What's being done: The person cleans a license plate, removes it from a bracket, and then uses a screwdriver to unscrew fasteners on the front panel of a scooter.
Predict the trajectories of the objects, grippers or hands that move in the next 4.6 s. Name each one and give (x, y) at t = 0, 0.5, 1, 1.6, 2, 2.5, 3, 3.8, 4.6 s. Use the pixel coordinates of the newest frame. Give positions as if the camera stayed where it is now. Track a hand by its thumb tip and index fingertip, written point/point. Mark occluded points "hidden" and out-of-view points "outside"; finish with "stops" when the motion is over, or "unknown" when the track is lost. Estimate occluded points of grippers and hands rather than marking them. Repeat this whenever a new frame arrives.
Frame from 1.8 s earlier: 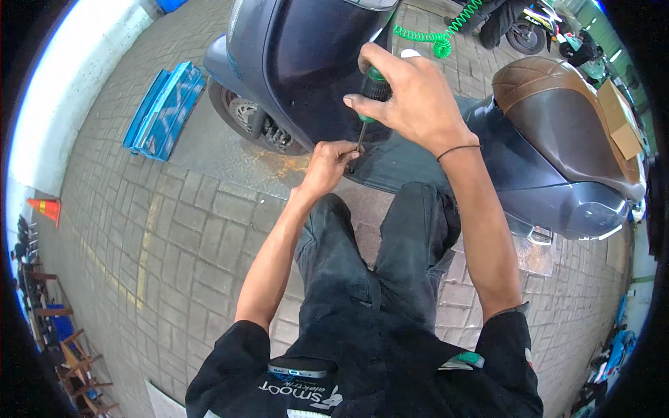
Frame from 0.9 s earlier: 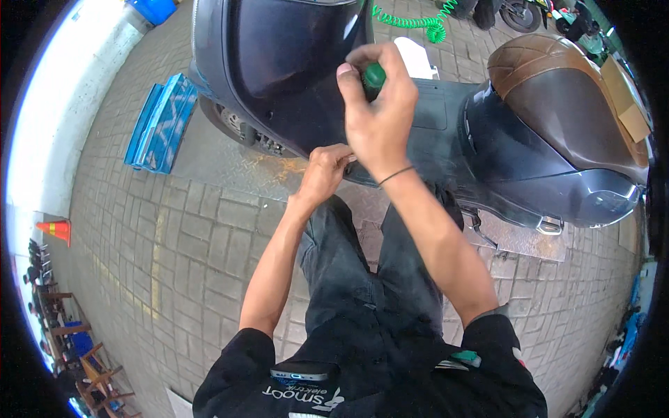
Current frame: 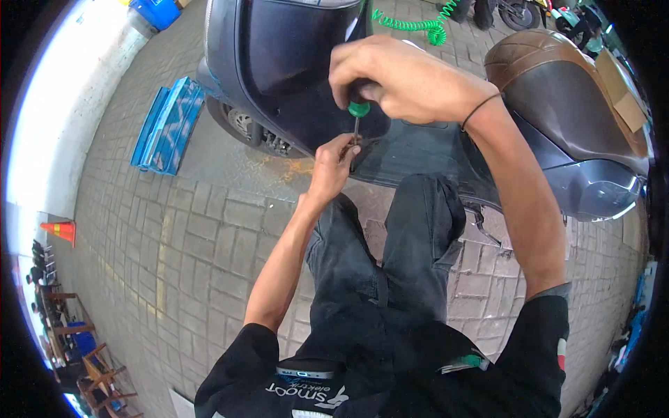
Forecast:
long screwdriver with green and black handle: (359, 109) (354, 106) (357, 102) (354, 104) (359, 106) (382, 96) (501, 115) (472, 178) (424, 182)
left hand: (356, 146)/(355, 142) (363, 148)/(356, 147) (361, 146)/(357, 138) (358, 157)/(354, 149) (360, 156)/(355, 149) (343, 156)/(338, 147) (386, 163)/(386, 155) (368, 201)/(376, 194) (334, 159)/(351, 161)
right hand: (350, 95)/(346, 85) (373, 90)/(349, 89) (354, 122)/(353, 120) (358, 112)/(350, 115) (361, 110)/(356, 113) (385, 94)/(381, 91) (509, 116)/(508, 99) (517, 173)/(539, 163) (476, 187)/(474, 185)

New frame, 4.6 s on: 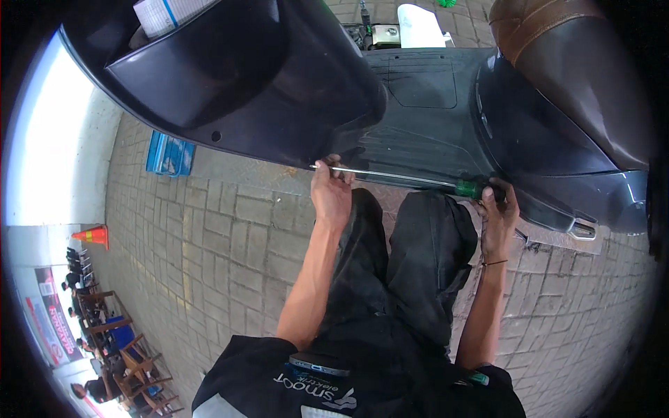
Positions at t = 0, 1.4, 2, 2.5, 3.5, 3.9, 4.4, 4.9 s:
long screwdriver with green and black handle: (423, 181) (418, 169) (416, 175) (419, 167) (422, 163) (425, 167) (421, 169) (421, 172)
left hand: (316, 160)/(338, 159) (311, 153)/(330, 160) (336, 154)/(351, 159) (340, 152)/(357, 153) (329, 150)/(342, 153) (330, 150)/(343, 153) (324, 152)/(339, 152) (323, 153)/(338, 151)
right hand: (489, 187)/(490, 182) (475, 173)/(476, 179) (478, 177)/(480, 191) (483, 179)/(482, 173) (494, 177)/(492, 168) (494, 180)/(491, 170) (490, 182)/(491, 179) (500, 169)/(494, 170)

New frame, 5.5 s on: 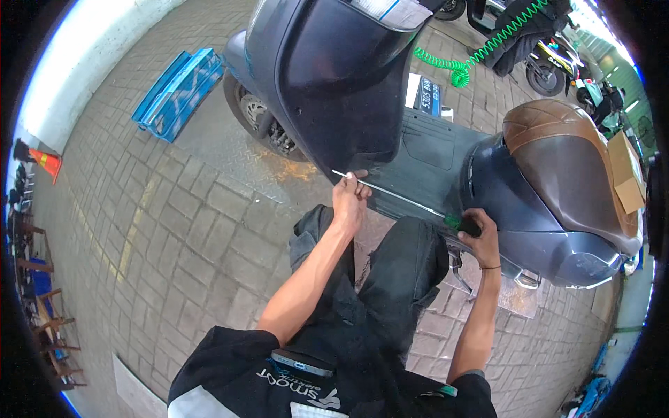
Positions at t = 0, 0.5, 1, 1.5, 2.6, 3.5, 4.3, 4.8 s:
long screwdriver with green and black handle: (416, 205) (411, 205) (393, 195) (387, 194) (398, 192) (448, 154) hidden hidden
left hand: (350, 171)/(363, 175) (349, 171)/(361, 176) (350, 170)/(365, 172) (352, 168)/(368, 168) (338, 175)/(350, 170) (285, 128)/(297, 111) (325, 131)/(327, 108) (319, 133)/(319, 104)
right hand: (461, 227)/(464, 214) (444, 224)/(439, 207) (418, 207)/(419, 199) (417, 203)/(421, 196) (421, 200)/(420, 197) (455, 179)/(454, 165) (391, 85)/(389, 81) (389, 85)/(387, 80)

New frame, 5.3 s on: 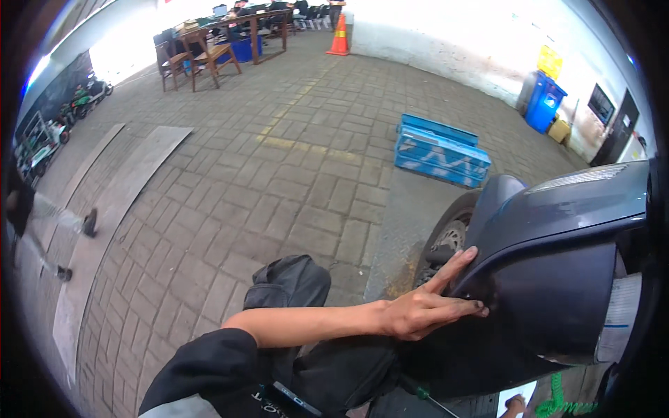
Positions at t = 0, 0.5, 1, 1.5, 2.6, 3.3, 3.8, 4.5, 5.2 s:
long screwdriver with green and black handle: (435, 401) (435, 401) (435, 401) (435, 401) (435, 401) (435, 401) (435, 401) (438, 401) outside
license plate with metal bracket and white sheet: (516, 399) (516, 402) (516, 405) (515, 407) (556, 384) (528, 340) (519, 350) (531, 380) (531, 380)
left hand: (453, 316)/(480, 301) (448, 316)/(471, 305) (445, 310)/(470, 299) (428, 302)/(442, 286) (401, 276)/(401, 238) (397, 275)/(404, 245) (412, 287)/(432, 261) (406, 285)/(421, 284) (351, 362)/(352, 371)
right hand: (515, 390)/(523, 383) (514, 338)/(520, 331) (511, 351)/(516, 345) (516, 385)/(527, 380) (559, 395)/(558, 394) (514, 350)/(515, 356) (495, 362)/(498, 362) (404, 383)/(414, 382) outside

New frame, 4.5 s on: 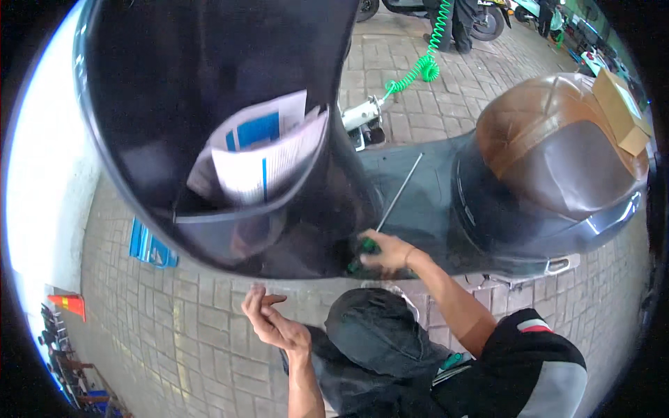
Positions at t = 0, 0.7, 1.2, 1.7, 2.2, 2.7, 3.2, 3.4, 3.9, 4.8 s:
long screwdriver with green and black handle: (385, 217) (478, 259) (466, 272) (421, 276) (421, 277) (420, 264) (403, 268) (409, 267) (396, 258) (411, 287)
left hand: (266, 304)/(265, 286) (352, 309)/(361, 305) (351, 284)/(358, 276) (332, 275)/(340, 269) (328, 270)/(335, 265) (331, 266)/(340, 276) (334, 263)/(344, 264) (331, 268)/(337, 276) (332, 268)/(340, 264) (297, 287)/(312, 286)
right hand: (366, 257)/(366, 244) (497, 312)/(508, 285) (498, 303)/(498, 286) (469, 287)/(459, 275) (467, 288)/(457, 275) (460, 264)/(451, 252) (426, 271)/(428, 266) (424, 270)/(424, 264) (421, 264)/(421, 254) (441, 289)/(435, 282)

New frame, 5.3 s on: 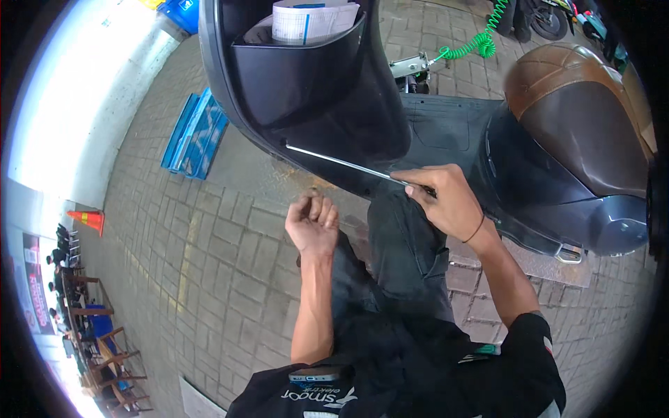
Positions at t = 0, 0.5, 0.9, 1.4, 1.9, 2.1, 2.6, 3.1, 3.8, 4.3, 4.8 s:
long screwdriver with green and black handle: (378, 173) (374, 164) (387, 157) (420, 159) (427, 167) (430, 159) (430, 163) (429, 158) (417, 157) (419, 161) (424, 157)
left hand: (300, 197)/(310, 191) (289, 147)/(310, 140) (286, 140)/(301, 143) (291, 140)/(313, 140) (298, 143)/(323, 145) (298, 142)/(323, 142) (301, 142)/(326, 142) (301, 142)/(326, 143) (299, 143)/(322, 141) (306, 142)/(332, 140) (313, 140)/(339, 139)
right hand: (411, 187)/(400, 173) (413, 175)/(395, 163) (431, 167)/(416, 152) (488, 191)/(481, 168) (495, 183)/(484, 193) (488, 194)/(495, 159) (493, 191)/(494, 168) (503, 179)/(491, 170) (504, 165)/(489, 164) (511, 169)/(493, 175) (501, 181)/(497, 166)

